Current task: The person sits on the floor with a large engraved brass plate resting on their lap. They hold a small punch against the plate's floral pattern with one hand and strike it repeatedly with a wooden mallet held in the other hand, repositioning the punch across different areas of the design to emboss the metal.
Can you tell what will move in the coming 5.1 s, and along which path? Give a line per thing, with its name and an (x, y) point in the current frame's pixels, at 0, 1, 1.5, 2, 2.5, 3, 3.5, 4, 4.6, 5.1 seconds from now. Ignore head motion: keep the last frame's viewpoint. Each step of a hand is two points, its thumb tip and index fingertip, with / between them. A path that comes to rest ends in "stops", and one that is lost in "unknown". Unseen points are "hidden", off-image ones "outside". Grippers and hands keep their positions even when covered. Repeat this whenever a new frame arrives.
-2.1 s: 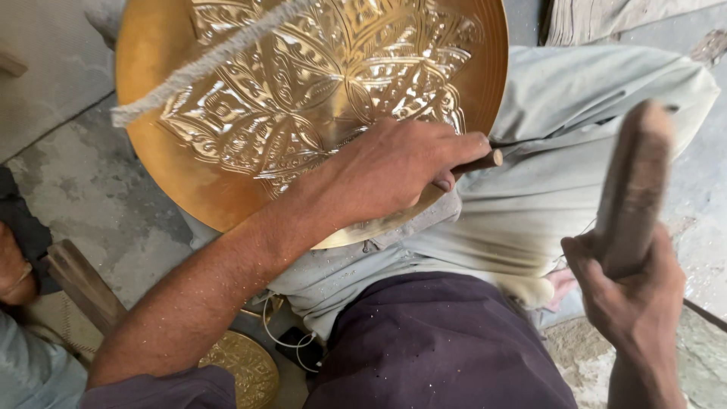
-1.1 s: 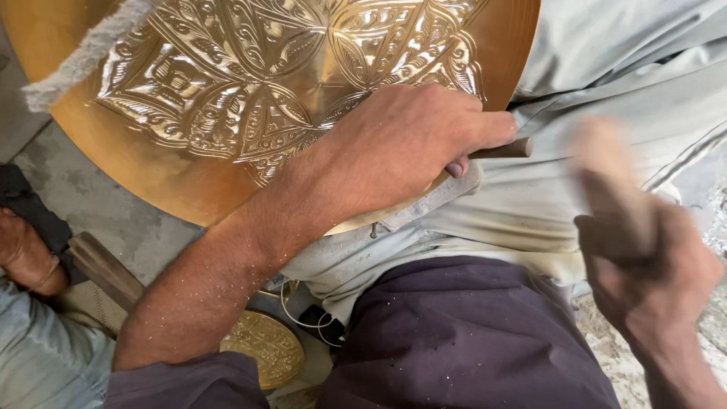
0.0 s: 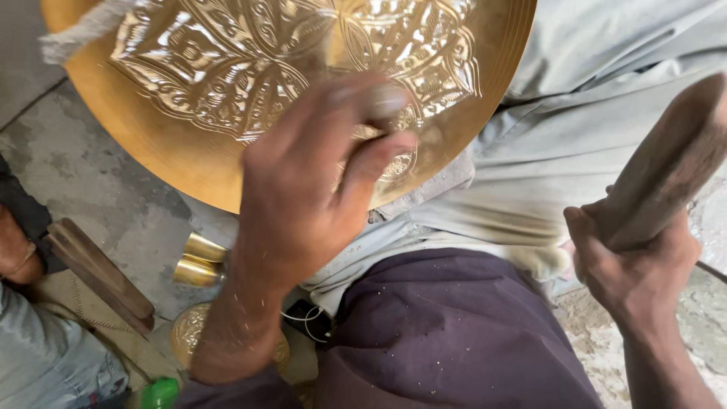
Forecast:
small engraving punch: (386, 109) (330, 156) hidden hidden hidden (359, 116) (369, 121) (368, 122) (365, 121) (376, 128)
wooden mallet stick: (661, 170) outside (392, 76) (337, 80) (356, 87) outside outside outside outside (472, 17)
left hand: (416, 142)/(402, 98) (363, 137)/(344, 143) (380, 160)/(380, 178) (383, 149)/(380, 175) (391, 150)/(383, 157) (388, 123)/(363, 106) (391, 123)/(372, 124) (387, 126)/(373, 122) (386, 126)/(372, 117) (393, 128)/(373, 100)
right hand: (577, 217)/(616, 209) outside outside outside outside outside outside outside outside outside

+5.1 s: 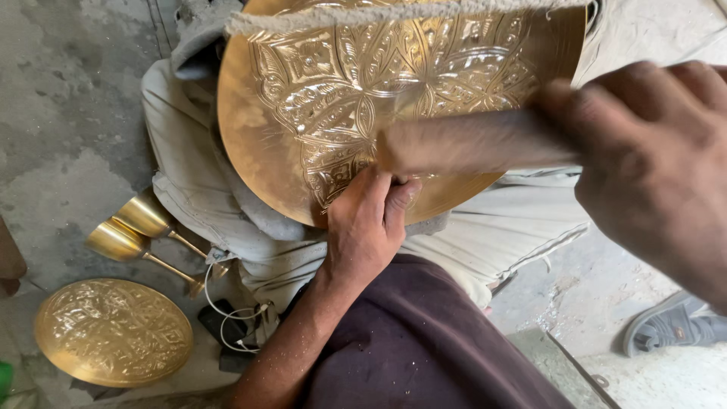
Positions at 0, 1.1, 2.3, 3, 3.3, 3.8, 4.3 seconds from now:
wooden mallet stick: (500, 140) (643, 59) (500, 184) (635, 124) (504, 139) (493, 147) (504, 142)
left hand: (416, 184)/(405, 157) (416, 180)/(404, 165) (409, 190)/(403, 165) (412, 190)/(397, 180) stops
right hand: (587, 123)/(562, 79) (583, 121)/(575, 85) (574, 180)/(565, 155) (555, 153)/(572, 134) (552, 137)/(571, 117) (560, 140)/(578, 120) (567, 163)/(570, 137)

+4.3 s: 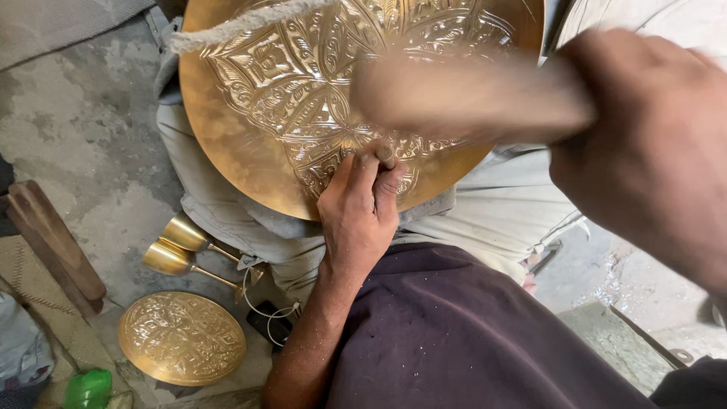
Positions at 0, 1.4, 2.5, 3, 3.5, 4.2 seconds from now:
wooden mallet stick: (488, 99) (491, 67) (528, 66) (496, 84) (494, 94) (482, 102)
right hand: (563, 109)/(558, 79) (515, 58)/(519, 43) (519, 73)/(552, 26) (510, 82)/(536, 57) (528, 93)/(534, 66) (533, 102)/(535, 76)

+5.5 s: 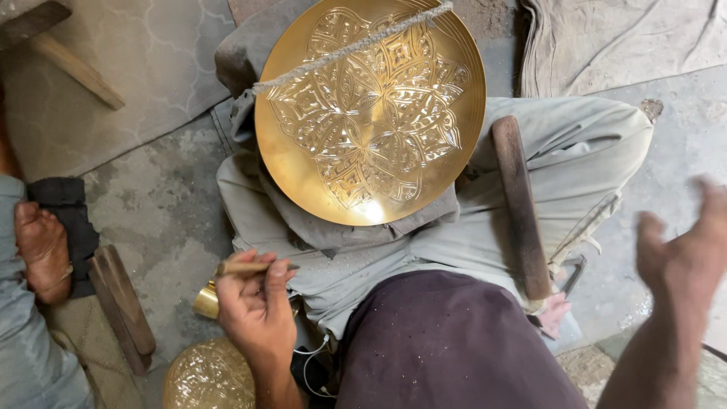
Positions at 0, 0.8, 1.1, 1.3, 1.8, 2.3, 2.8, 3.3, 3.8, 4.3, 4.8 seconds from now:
small engraving punch: (254, 268) (428, 154) (431, 149) (432, 154) (430, 158) (430, 163) (426, 162) (423, 162) stops
wooden mallet stick: (520, 207) (593, 126) (588, 81) (572, 100) (577, 92) (513, 154) (526, 135) (537, 109) (575, 83) (510, 134) (570, 85)
left hand: (279, 264)/(254, 254) (434, 172)/(424, 156) (432, 170)/(427, 148) (433, 174)/(428, 152) (432, 176)/(428, 153) (430, 176)/(424, 158) (430, 175)/(423, 157) (429, 176)/(419, 160) (430, 171)/(422, 153) (427, 171)/(419, 159) (427, 170)/(416, 154)
right hand: (656, 220)/(696, 191) (552, 178)/(598, 146) (551, 139)/(572, 101) (566, 126)/(551, 105) (563, 135)/(581, 99) (577, 153)/(543, 123) (584, 144)/(555, 107) (569, 133)/(564, 86) (579, 125)/(551, 92) (561, 120)/(549, 89) (558, 120)/(544, 97)

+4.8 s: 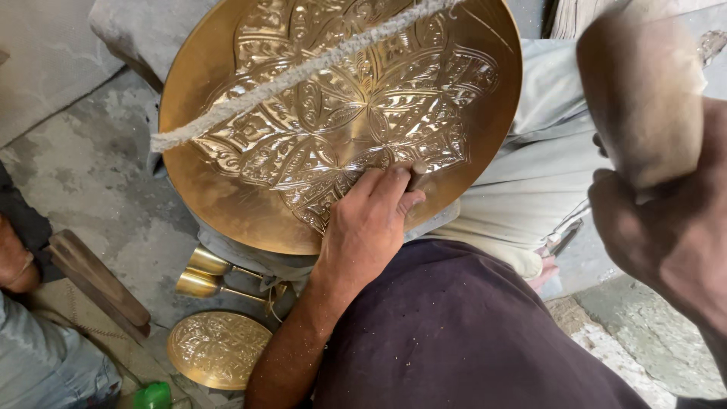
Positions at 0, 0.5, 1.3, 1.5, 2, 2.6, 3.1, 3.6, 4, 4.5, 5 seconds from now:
small engraving punch: (416, 176) (416, 184) (419, 174) (428, 170) (386, 183) (391, 174) (390, 174) (389, 176) (389, 179) (388, 183) (382, 184)
wooden mallet stick: (642, 100) (529, 162) (546, 138) (528, 145) (649, 102) (534, 83) (503, 98) (483, 127) (491, 128) (475, 130) (471, 127)
left hand: (424, 193)/(410, 171) (425, 195)/(413, 176) (416, 194)/(410, 172) (422, 194)/(413, 173) (400, 193)/(385, 178) (405, 192)/(385, 175) (403, 193)/(387, 173) (402, 192)/(386, 172) (404, 192)/(385, 179) (402, 192)/(382, 174) (396, 191)/(378, 181)
right hand: (611, 156)/(600, 123) (615, 156)/(594, 129) (625, 136)/(602, 114) (613, 153)/(598, 132) (583, 174)/(605, 146) (559, 113)/(538, 50) (574, 112)/(548, 75) (568, 121)/(536, 72) (589, 126)/(542, 89) (562, 115)/(530, 77) (565, 105)/(523, 73)

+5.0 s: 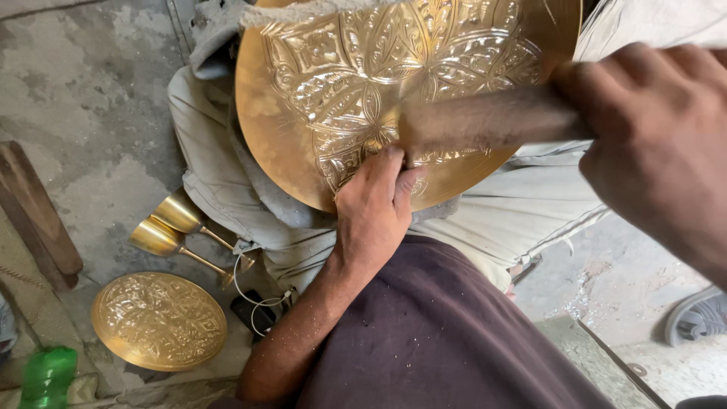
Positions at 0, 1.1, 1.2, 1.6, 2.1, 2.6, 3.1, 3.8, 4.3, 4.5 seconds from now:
small engraving punch: (408, 159) (403, 159) (400, 157) (400, 161) (388, 165) (378, 169) (381, 166) stops
wooden mallet stick: (511, 118) (518, 105) (540, 40) (518, 104) (523, 112) (500, 71) (448, 102) (444, 92) (458, 98) (462, 111)
left hand: (419, 169)/(405, 154) (416, 168)/(399, 165) (415, 169)/(399, 162) (414, 168)/(397, 161) (410, 171)/(395, 169) (406, 172)/(383, 164) (410, 171)/(390, 170) stops
right hand: (598, 115)/(575, 75) (598, 103)/(579, 55) (592, 88)/(585, 34) (603, 101)/(582, 53) (616, 100)/(580, 60) (613, 94)/(573, 41) (549, 87)/(499, 51) (562, 94)/(505, 44) (572, 82)/(508, 39) (577, 95)/(513, 53)

